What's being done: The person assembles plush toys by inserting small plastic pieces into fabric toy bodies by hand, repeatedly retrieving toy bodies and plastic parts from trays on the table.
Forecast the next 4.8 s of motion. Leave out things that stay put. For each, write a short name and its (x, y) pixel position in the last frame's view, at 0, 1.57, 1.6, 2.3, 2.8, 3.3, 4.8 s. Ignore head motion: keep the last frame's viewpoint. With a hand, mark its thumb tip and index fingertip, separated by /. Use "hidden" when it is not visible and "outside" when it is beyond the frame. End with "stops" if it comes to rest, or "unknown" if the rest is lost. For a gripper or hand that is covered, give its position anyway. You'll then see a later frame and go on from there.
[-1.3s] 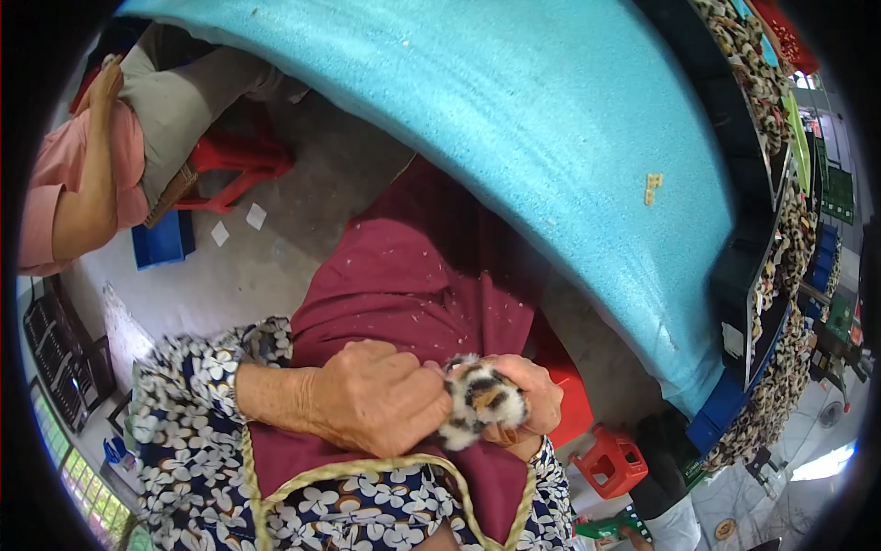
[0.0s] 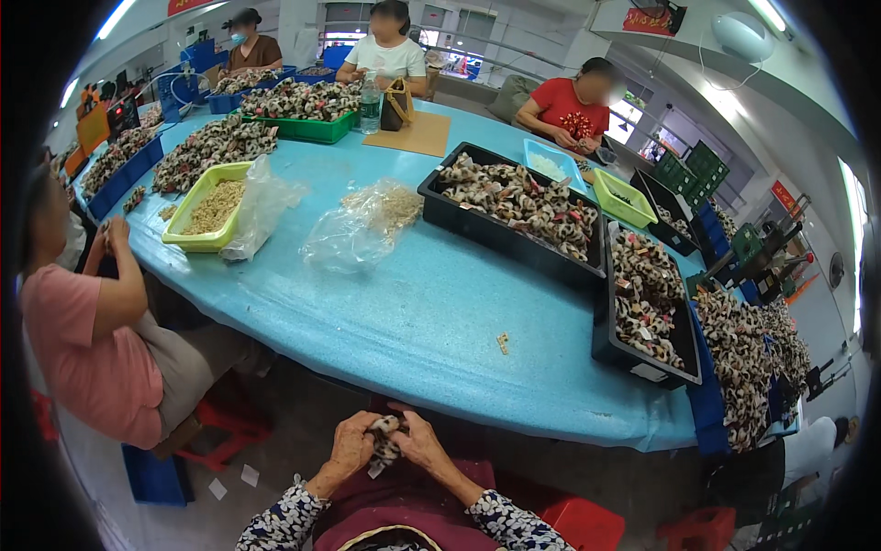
leopard-print plush toy: (384, 439) (404, 521) (403, 520) (389, 532) (400, 542) (397, 535) (411, 491)
left hand: (371, 436)/(385, 423) (392, 514)/(401, 501) (392, 515)/(401, 502) (396, 531)/(404, 496) (388, 530)/(410, 510) (382, 516)/(395, 504) (403, 490)/(411, 495)
right hand: (389, 431)/(391, 404) (392, 480)/(376, 490) (391, 481)/(376, 493) (394, 512)/(392, 511) (395, 522)/(393, 520) (394, 516)/(394, 520) (429, 464)/(428, 451)

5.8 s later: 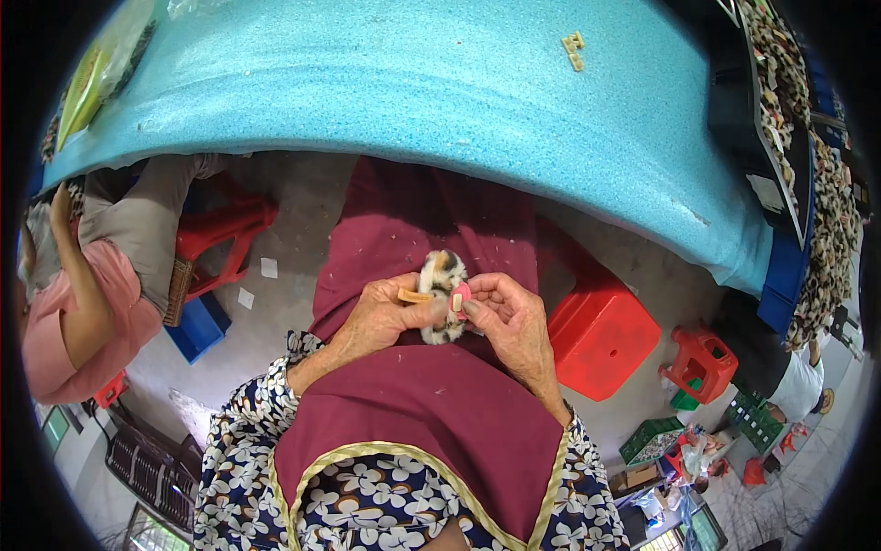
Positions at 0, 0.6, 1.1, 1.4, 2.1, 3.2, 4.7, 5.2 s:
leopard-print plush toy: (442, 296) (445, 305) (439, 316) (440, 307) hidden hidden hidden hidden
leopard-print plush toy: hidden hidden hidden hidden hidden (760, 107) (453, 186) (446, 180)
left hand: (438, 299)/(451, 292) (435, 318)/(451, 251) (445, 334)/(445, 298) (445, 320)/(445, 286) unknown
right hand: (466, 303)/(464, 291) (468, 315)/(476, 288) (471, 312)/(480, 288) (473, 311)/(473, 309) (480, 281)/(472, 275) (802, 148)/(798, 142) (549, 173)/(521, 142) (478, 180)/(470, 144)

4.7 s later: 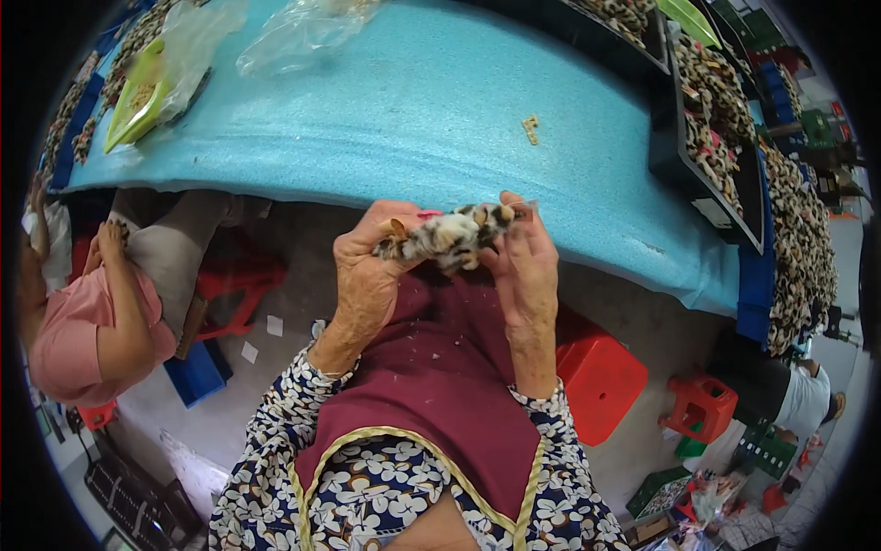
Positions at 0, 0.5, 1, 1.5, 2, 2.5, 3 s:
leopard-print plush toy: (449, 233) (444, 226) (418, 241) (428, 243) (401, 274) (404, 275) (418, 289)
left hand: (424, 242)/(424, 218) (399, 274)/(393, 258) (387, 228)/(418, 223) (391, 257)/(412, 233) (400, 288)/(396, 239) (397, 258)/(407, 245) (413, 271)/(409, 245)
right hand: (518, 220)/(499, 202) (466, 225)/(461, 201) (432, 248)/(435, 222) (450, 240)/(437, 228) (426, 288)/(429, 272) (433, 270)/(433, 273) (430, 238)/(427, 264)

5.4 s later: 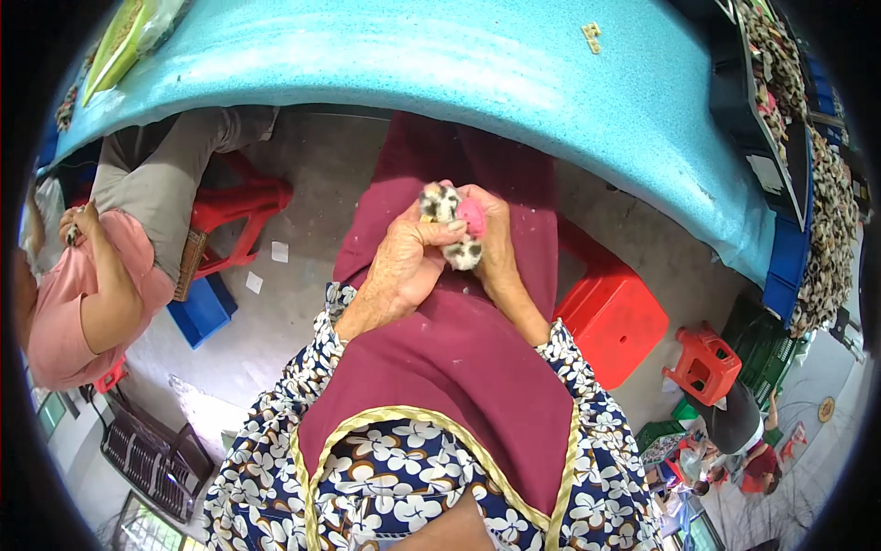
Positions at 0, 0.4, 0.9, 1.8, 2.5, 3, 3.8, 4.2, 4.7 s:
leopard-print plush toy: (453, 225) (425, 223) (426, 214) (444, 215) (446, 218) (468, 220) (496, 218) (495, 222) (497, 227)
small beige plastic piece: (595, 47) (595, 47) (583, 56) (567, 145) (551, 170) (527, 215) (521, 224) (519, 224) (517, 230)
left hand: (457, 225)/(446, 183) (424, 209)/(418, 173) (422, 199)/(426, 181) (439, 199)/(441, 180) (440, 203)/(445, 185) (466, 203)/(464, 179) (502, 206)/(493, 174) (499, 208)/(491, 175) (498, 216)/(497, 180)
right hand: (455, 196)/(450, 210) (554, 172)/(550, 166) (583, 67)/(592, 60) (567, 149)/(563, 129) (551, 172)/(548, 158) (525, 224)/(530, 208) (527, 225)/(527, 215) (523, 227)/(522, 218) (522, 230)/(523, 223)

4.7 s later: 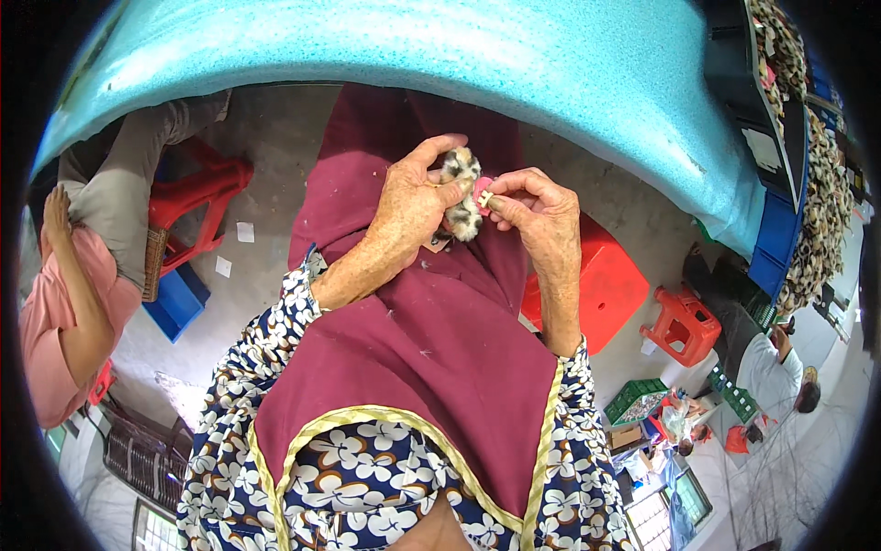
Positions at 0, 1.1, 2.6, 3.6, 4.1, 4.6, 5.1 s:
leopard-print plush toy: (463, 194) (460, 194) (469, 197) (426, 219) (397, 229) (378, 227) (398, 218)
left hand: (464, 182)/(462, 141) (462, 190)/(458, 150) (484, 207)/(478, 157) (411, 238)/(440, 187) (377, 233)/(389, 176) (366, 219)/(377, 194) (394, 196)/(395, 179)
right hand: (492, 197)/(492, 189) (496, 205)/(492, 188) (496, 200)/(496, 197) (444, 173)/(425, 180) (406, 246)/(405, 216) (396, 232)/(404, 219) (408, 193)/(414, 189)

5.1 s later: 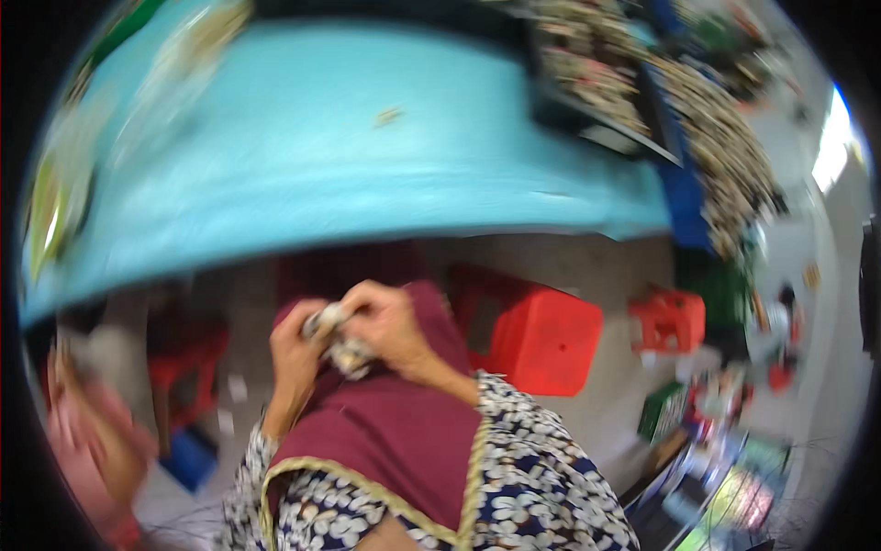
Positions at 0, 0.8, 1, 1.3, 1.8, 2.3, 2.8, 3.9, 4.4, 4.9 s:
leopard-print plush toy: (341, 342) (336, 417) (334, 413) (332, 414) (330, 402) (342, 408) (372, 367) (396, 345) (386, 357) (380, 345)
left hand: (334, 327)/(330, 314) (329, 433)/(319, 424) (330, 430)/(318, 420) (324, 419)/(318, 403) (323, 427)/(311, 410) (334, 431)/(322, 423) (341, 375)/(337, 365) (379, 369)/(377, 357) (378, 357)/(352, 332) (378, 349)/(363, 346)
right hand: (341, 321)/(343, 317) (375, 442)/(369, 434) (371, 435)/(365, 431) (367, 427)/(354, 428) (360, 410)/(343, 409) (364, 412)/(349, 399) (371, 369)/(363, 353) (367, 357)/(377, 323) (375, 371)/(387, 332) (374, 349)/(374, 323)

